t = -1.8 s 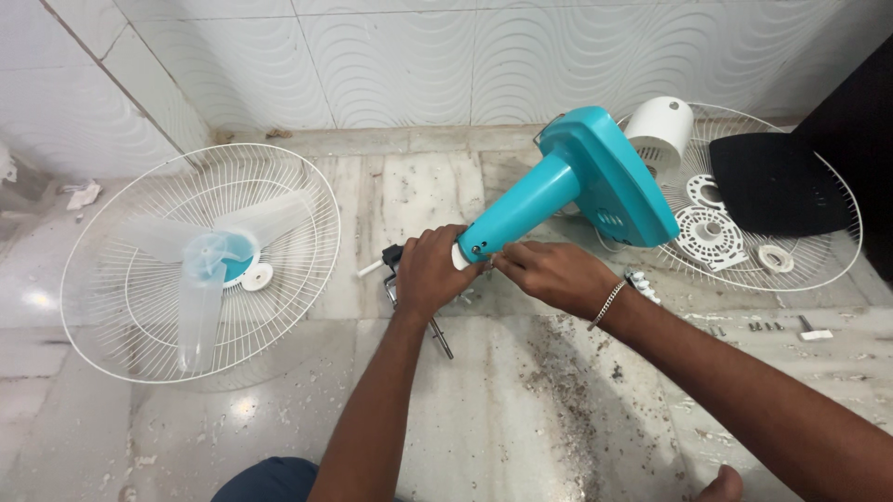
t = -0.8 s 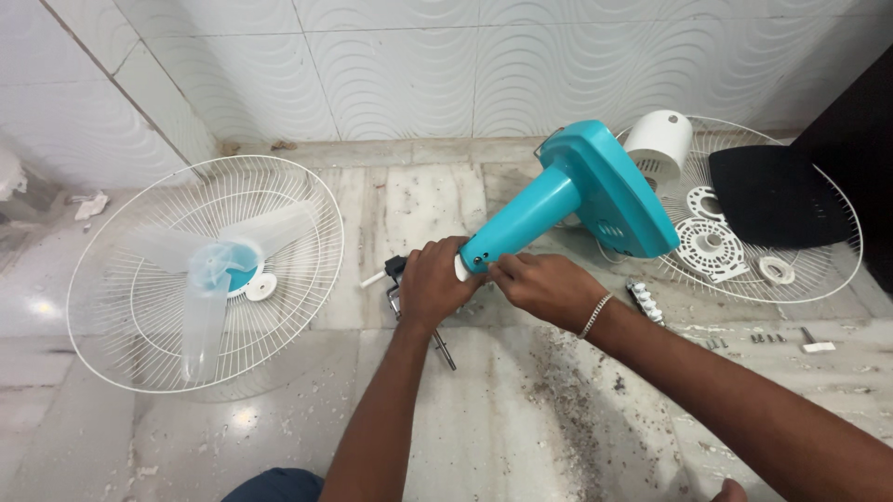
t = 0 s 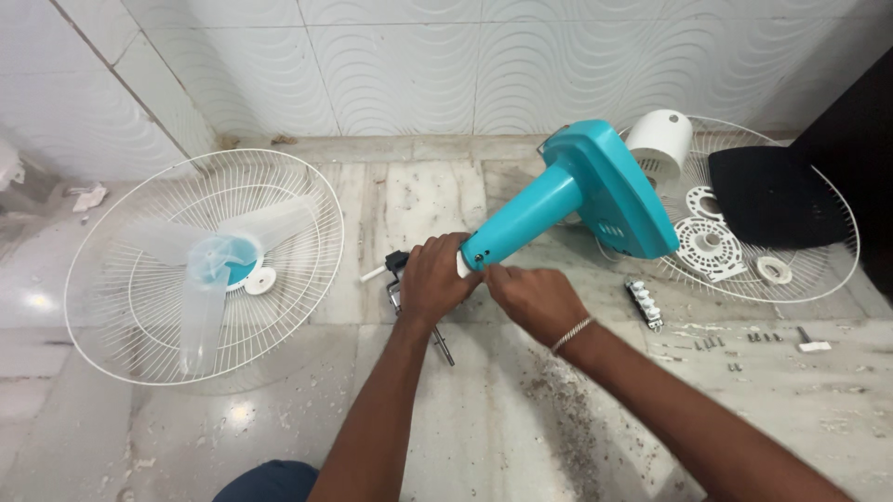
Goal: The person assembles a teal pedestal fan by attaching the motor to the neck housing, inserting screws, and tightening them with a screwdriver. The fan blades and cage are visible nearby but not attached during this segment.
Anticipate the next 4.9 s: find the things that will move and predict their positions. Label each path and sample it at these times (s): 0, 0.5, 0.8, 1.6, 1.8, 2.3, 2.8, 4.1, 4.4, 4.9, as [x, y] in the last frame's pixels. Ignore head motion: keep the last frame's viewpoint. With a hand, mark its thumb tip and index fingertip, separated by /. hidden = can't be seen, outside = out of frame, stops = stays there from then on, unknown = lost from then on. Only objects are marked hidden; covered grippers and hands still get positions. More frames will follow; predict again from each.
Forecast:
metal fan motor: [400, 283] [399, 283] [399, 285] [402, 285] [399, 284] [419, 288] [424, 294] [414, 281] stops
yellow screwdriver: hidden hidden [542, 283] [606, 371] [618, 389] stops
left hand: [481, 275]/[469, 241] [484, 271]/[468, 241] [491, 274]/[466, 241] [490, 264]/[468, 239] [484, 263]/[456, 234] [464, 317]/[411, 262] [434, 328]/[419, 263] [416, 311]/[415, 272] [407, 308]/[414, 275] [408, 321]/[422, 276]
right hand: [493, 283]/[501, 279] [484, 273]/[492, 285] [528, 284]/[529, 271] [610, 389]/[628, 384] [608, 382]/[632, 383] [603, 311]/[615, 310] [620, 240]/[671, 192] [622, 259]/[659, 240] [678, 289]/[698, 255] [746, 298]/[747, 288]

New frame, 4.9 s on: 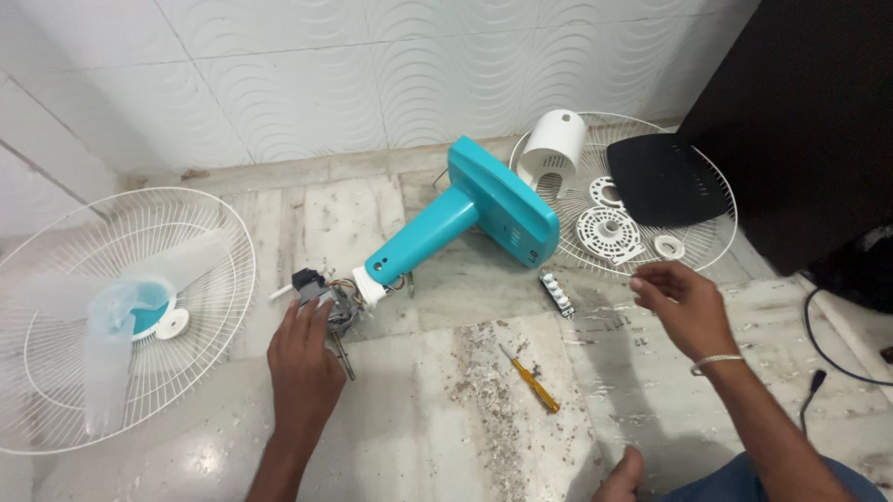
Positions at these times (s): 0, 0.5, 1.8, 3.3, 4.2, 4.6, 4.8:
white-headed wing bolt: hidden hidden [714, 280] [402, 299] [352, 275] [371, 256] [372, 255]
left hand: [317, 349]/[325, 302] [438, 300]/[414, 250] [431, 312]/[417, 251] [410, 310]/[406, 290] [359, 285]/[353, 274] [376, 263]/[368, 254] [379, 262]/[370, 255]
right hand: [634, 284]/[637, 274] [671, 265]/[677, 256] [702, 293]/[716, 278] [422, 303]/[417, 291] [528, 256]/[557, 223] stops

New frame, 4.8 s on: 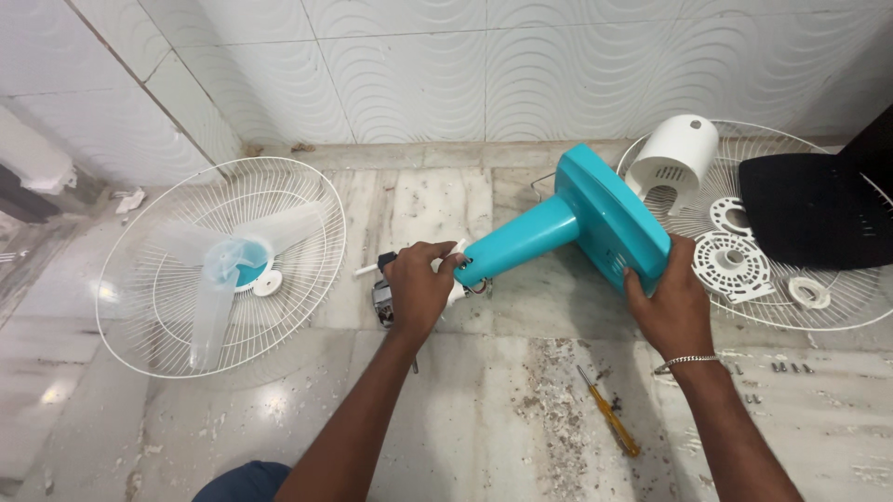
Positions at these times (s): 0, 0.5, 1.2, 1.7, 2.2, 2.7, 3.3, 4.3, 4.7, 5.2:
left hand: [462, 255]/[454, 246] [468, 261]/[468, 251] [442, 260]/[466, 231] [469, 260]/[470, 239] [442, 271]/[466, 237] [479, 262]/[457, 241] [465, 269]/[483, 246] [469, 265]/[476, 253] [477, 267]/[459, 229] [482, 261]/[459, 243]
right hand: [628, 271]/[667, 240] [627, 270]/[666, 239] [628, 269]/[665, 237] [627, 268]/[666, 237] [625, 268]/[664, 237] [624, 265]/[662, 237] [624, 267]/[662, 238] [622, 267]/[660, 239] [625, 267]/[662, 241] [623, 270]/[663, 262]

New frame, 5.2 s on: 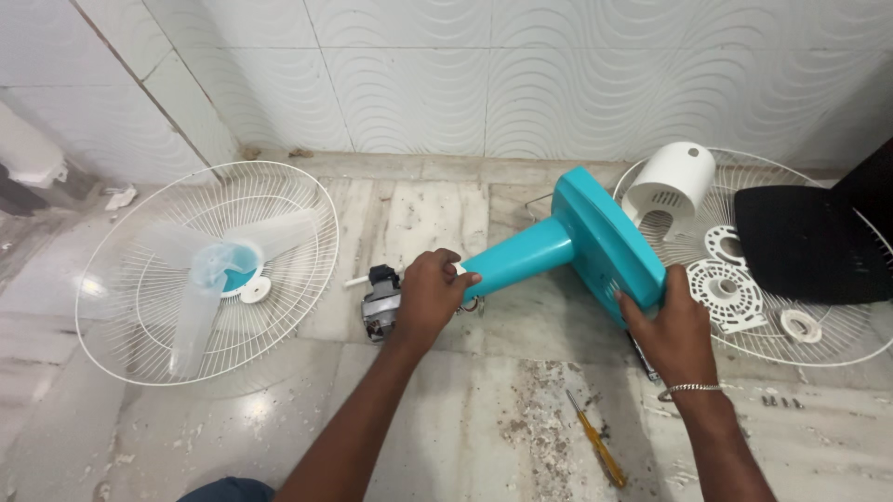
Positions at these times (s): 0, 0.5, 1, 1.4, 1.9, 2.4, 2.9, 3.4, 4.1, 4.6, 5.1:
left hand: [477, 279]/[456, 260] [456, 286]/[474, 262] [473, 274]/[451, 272] [465, 279]/[471, 266] [454, 283]/[471, 276] [480, 276]/[458, 262] [465, 277]/[474, 264] [468, 278]/[474, 264] [463, 280]/[479, 274] [474, 275]/[441, 276] [459, 286]/[470, 263]

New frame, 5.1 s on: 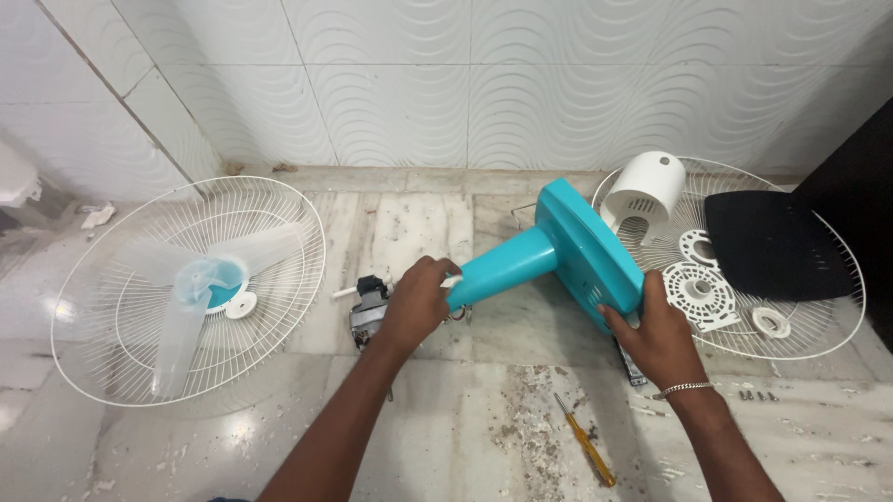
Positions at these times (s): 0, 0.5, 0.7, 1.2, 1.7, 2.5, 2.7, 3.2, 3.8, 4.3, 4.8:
left hand: [447, 294]/[457, 271] [453, 282]/[429, 276] [461, 290]/[446, 271] [433, 287]/[452, 262] [466, 285]/[443, 273] [431, 289]/[453, 263] [444, 269]/[431, 262] [442, 301]/[463, 289] [462, 285]/[432, 272] [449, 292]/[456, 276] [460, 290]/[440, 266]

